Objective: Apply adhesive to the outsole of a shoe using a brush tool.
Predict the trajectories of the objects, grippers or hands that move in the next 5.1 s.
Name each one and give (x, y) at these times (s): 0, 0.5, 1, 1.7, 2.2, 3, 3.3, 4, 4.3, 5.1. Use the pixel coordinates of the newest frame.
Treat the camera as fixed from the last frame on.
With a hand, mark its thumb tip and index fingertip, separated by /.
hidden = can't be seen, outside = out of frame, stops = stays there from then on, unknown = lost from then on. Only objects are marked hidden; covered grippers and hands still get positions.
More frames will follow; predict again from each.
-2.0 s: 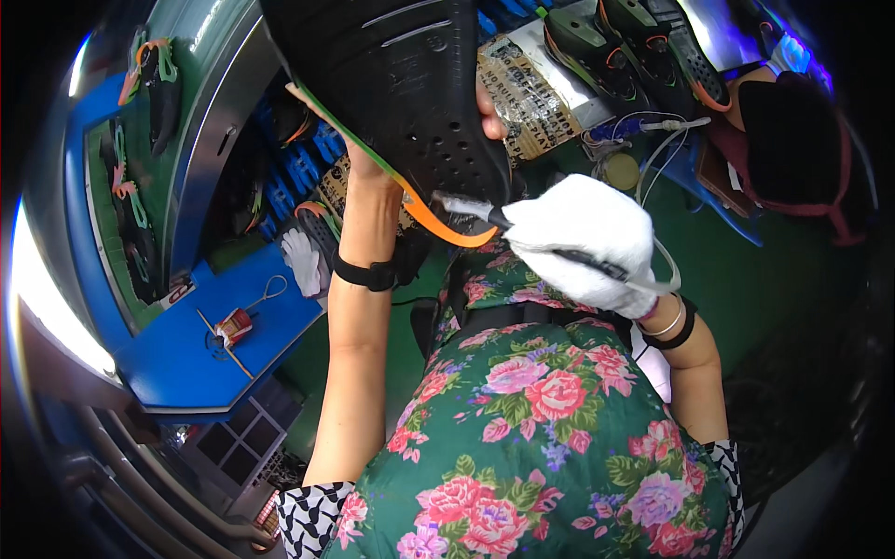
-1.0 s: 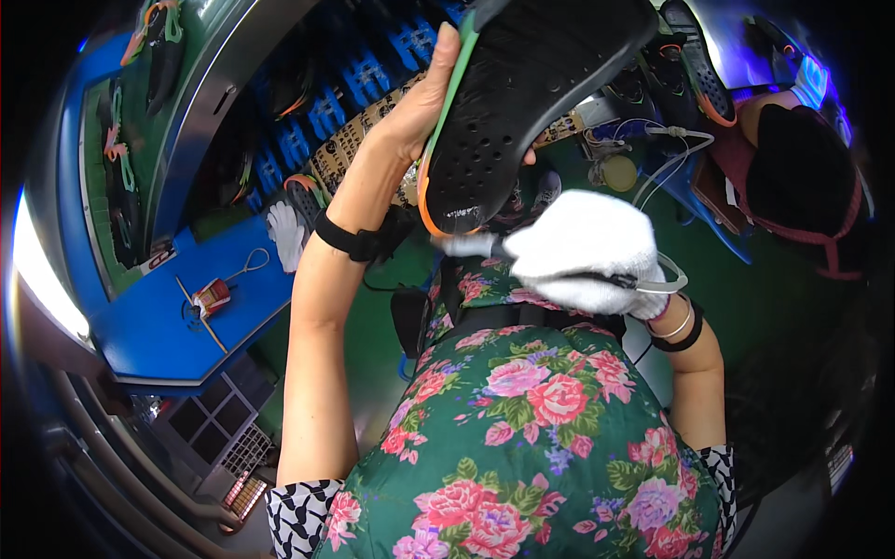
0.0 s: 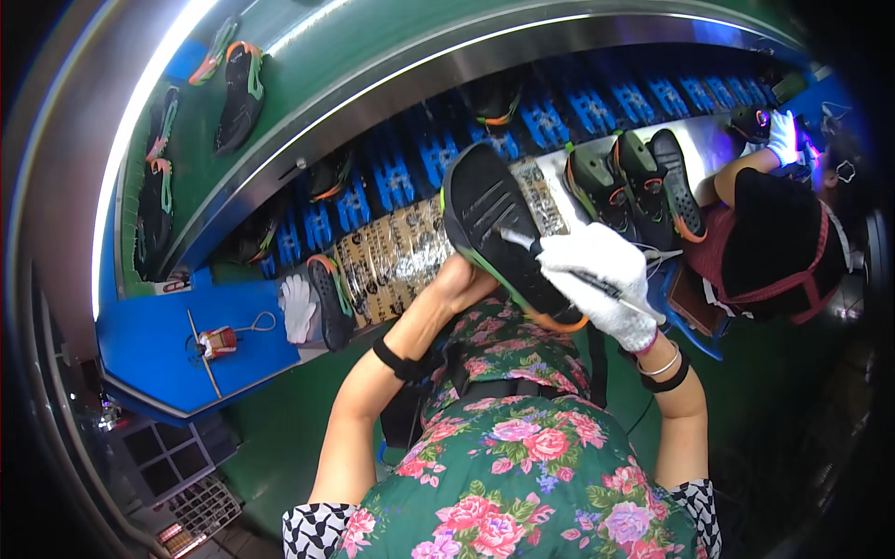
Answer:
black outsole with orange and green trim: (506, 235) (503, 230) (489, 226) (475, 224) (456, 177) (428, 187) (418, 192) (443, 195) (458, 208) (521, 212)
glue brush with feed tube: (538, 249) (540, 248) (517, 198) (506, 216) (474, 253) (494, 264) (497, 277) (494, 303) (477, 333) (488, 317)
left hand: (491, 226)/(523, 225) (437, 231)/(508, 229) (442, 227)/(521, 218) (430, 232)/(504, 217) (421, 210)/(507, 182) (393, 194)/(484, 156) (378, 202)/(465, 158) (386, 210)/(483, 169) (391, 206)/(488, 170) (468, 190)/(497, 194)
right hand: (558, 274)/(552, 261) (552, 273)/(556, 268) (537, 261)/(522, 225) (520, 273)/(517, 239) (495, 292)/(485, 276) (510, 302)/(506, 285) (514, 302)/(514, 287) (512, 318)/(512, 309) (502, 358)/(490, 349) (518, 347)/(498, 335)

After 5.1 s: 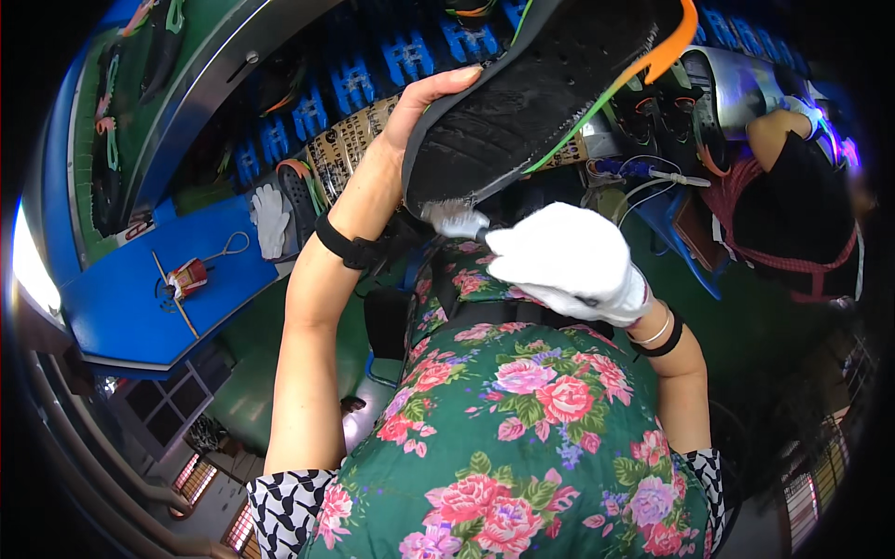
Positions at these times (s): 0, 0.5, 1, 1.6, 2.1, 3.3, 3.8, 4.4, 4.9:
black outsole with orange and green trim: (538, 101) (551, 123) (526, 97) (498, 111) (477, 101) outside stops
glue brush with feed tube: (489, 235) (499, 241) (497, 214) (540, 150) (504, 231) (539, 154) (611, 146) (649, 154) (643, 160)
left hand: (465, 70)/(504, 77) (489, 87)/(521, 105) (453, 71)/(498, 77) (435, 95)/(509, 106) (418, 93)/(507, 103) outside unknown
right hand: (526, 273)/(503, 260) (529, 273)/(510, 258) (523, 246)/(520, 232) (559, 186)/(559, 168) (526, 254)/(524, 241) (559, 164)/(559, 147) (620, 158)/(618, 143) (655, 170)/(651, 159) (655, 172)/(649, 150)

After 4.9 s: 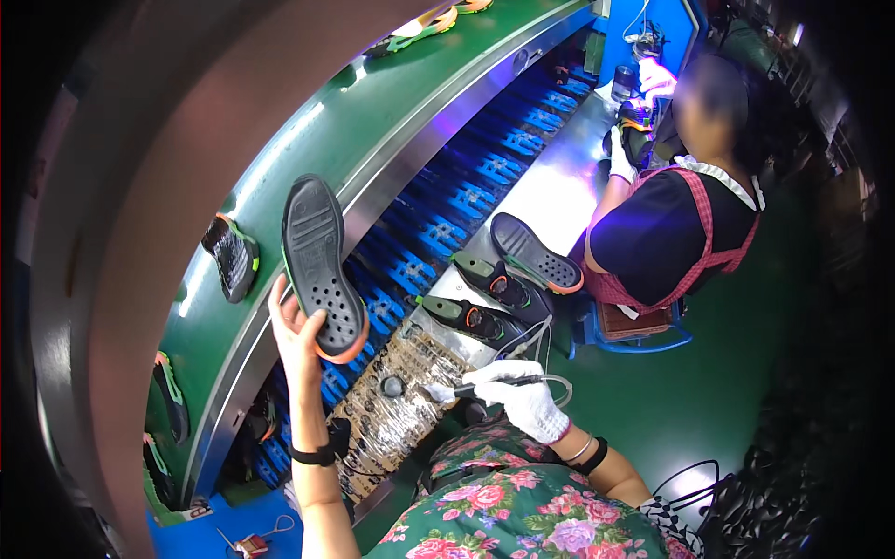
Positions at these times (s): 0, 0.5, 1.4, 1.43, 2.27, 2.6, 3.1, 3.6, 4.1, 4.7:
black outsole with orange and green trim: (322, 268) (378, 370) (365, 431) (366, 432) (361, 418) (355, 419) (348, 399) (327, 409) (310, 409) (298, 409)
glue brush with feed tube: (468, 390) (438, 406) (329, 415) (327, 411) (325, 420) (327, 427) (333, 449) (345, 440) (349, 464) (357, 456)
left hand: (319, 308)/(282, 276) (374, 406)/(397, 366) (316, 430)/(351, 398) (318, 432)/(357, 398) (321, 434)/(358, 394) (326, 431)/(371, 396) (317, 426)/(366, 393) (288, 428)/(364, 416) (300, 425)/(348, 412) (275, 426)/(328, 403)
right hand: (481, 390)/(470, 379) (455, 410)/(446, 404) (354, 442)/(341, 434) (354, 441)/(337, 433) (357, 456)/(332, 445) (352, 455)/(336, 444) (359, 471)/(338, 463) (373, 463)/(352, 455) (373, 482)/(356, 474) (376, 473)/(364, 465)

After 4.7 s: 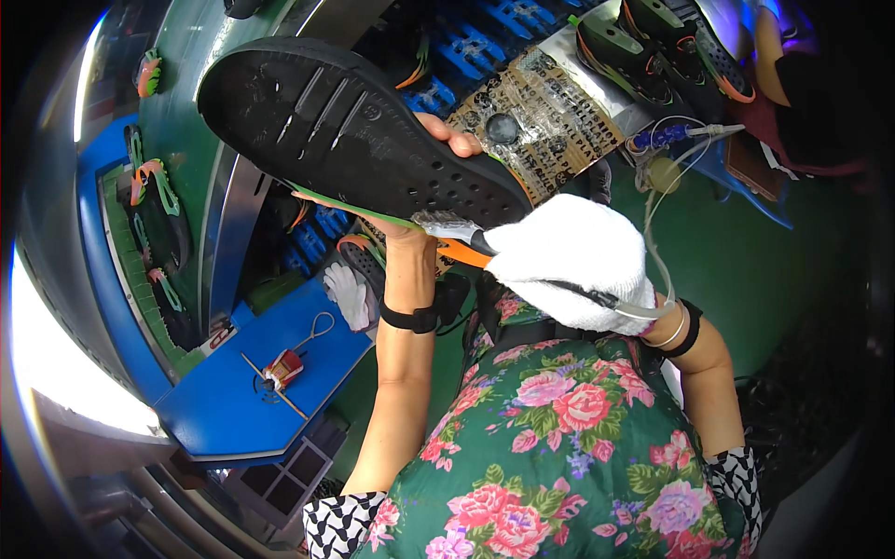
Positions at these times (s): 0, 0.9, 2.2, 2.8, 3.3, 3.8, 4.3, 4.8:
black outsole with orange and green trim: (364, 147) (362, 133) (340, 139) (335, 125) (338, 126) (339, 131) (346, 126) (357, 121)
glue brush with feed tube: (481, 240) (502, 224) (517, 229) (507, 248) (486, 262) (494, 261) (513, 255) (520, 254)
left hand: (313, 188)/(432, 129) (300, 188)/(420, 111) (342, 151)/(420, 118) (328, 150)/(412, 101) (326, 156)/(421, 104) (342, 160)/(424, 110) (346, 156)/(430, 108) (353, 159)/(450, 112)
right hand: (511, 275)/(499, 259) (532, 262)/(529, 243) (549, 270)/(540, 245) (533, 289)/(517, 281) (521, 310)/(497, 302) (530, 310)/(510, 301) (541, 297)/(528, 291) (553, 291)/(544, 278)

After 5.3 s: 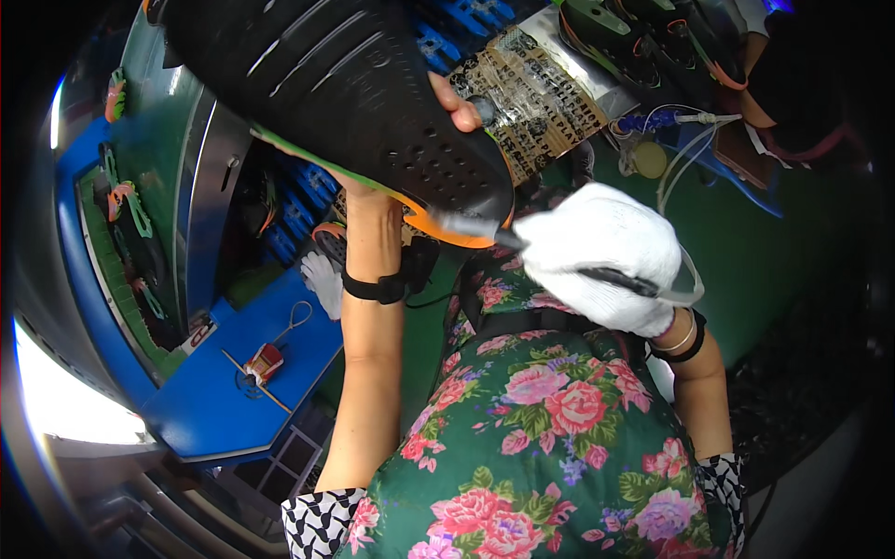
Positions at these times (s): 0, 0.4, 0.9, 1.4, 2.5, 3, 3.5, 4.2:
black outsole with orange and green trim: (361, 101) (428, 115) (499, 107) (518, 142) (493, 158) (492, 165) (484, 168) (484, 135)
glue brush with feed tube: (509, 238) (506, 242) (494, 254) (500, 276) (540, 68) (547, 119) (542, 101) (501, 188)
left hand: (305, 121)/(425, 96) (282, 100)/(484, 54) (365, 60)/(505, 69) (473, 66)/(528, 109) (414, 108)/(527, 132) (400, 118)/(527, 139) (400, 127)/(529, 140) (409, 149)/(449, 126)
right hand: (545, 271)/(538, 262) (542, 283)/(527, 271) (525, 287)/(501, 281) (543, 301)/(522, 295) (562, 86)/(556, 61) (577, 114)/(560, 89) (571, 122)/(570, 101) (539, 227)/(523, 199)

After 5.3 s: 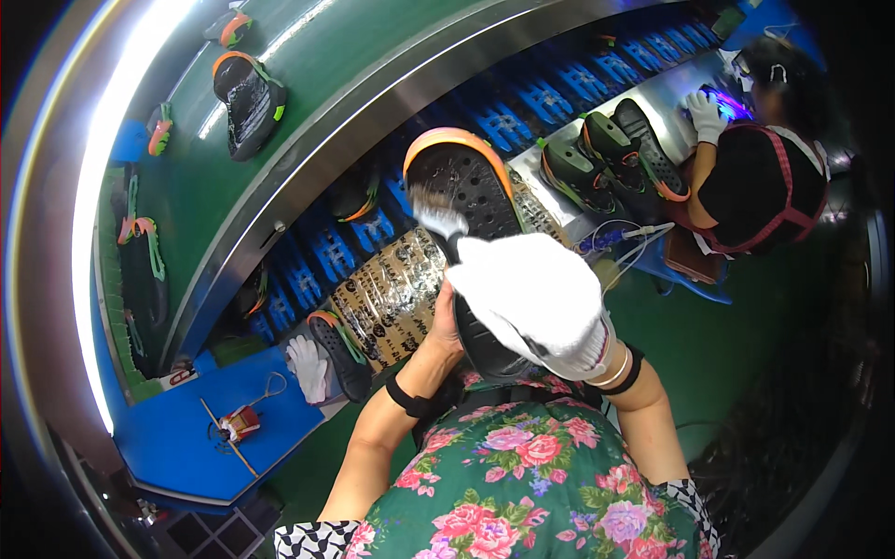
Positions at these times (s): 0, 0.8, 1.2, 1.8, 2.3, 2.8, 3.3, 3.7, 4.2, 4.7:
black outsole with orange and green trim: (473, 238) (434, 217) (413, 211) (400, 208) (384, 210) (400, 212) (436, 223) (469, 233) (512, 229) (517, 235)
glue brush with feed tube: (459, 245) (466, 253) (475, 257) (465, 310) (466, 316) (477, 332) (478, 329) (477, 333) (482, 327) (472, 336)
left hand: (444, 269)/(491, 253) (396, 241)/(458, 219) (388, 219)/(451, 178) (372, 216)/(445, 170) (351, 225)/(434, 175) (345, 234)/(426, 172) (362, 228)/(471, 192) (392, 209)/(480, 209) (428, 205)/(467, 210) (451, 216)/(477, 229)
right hand: (487, 299)/(459, 271) (492, 295)/(482, 275) (499, 302)/(492, 284) (492, 337)/(481, 317) (486, 349)/(482, 341) (497, 347)/(500, 339) (500, 358)/(494, 344) (504, 358)/(497, 347) (507, 359)/(488, 348) (496, 366)/(479, 359)

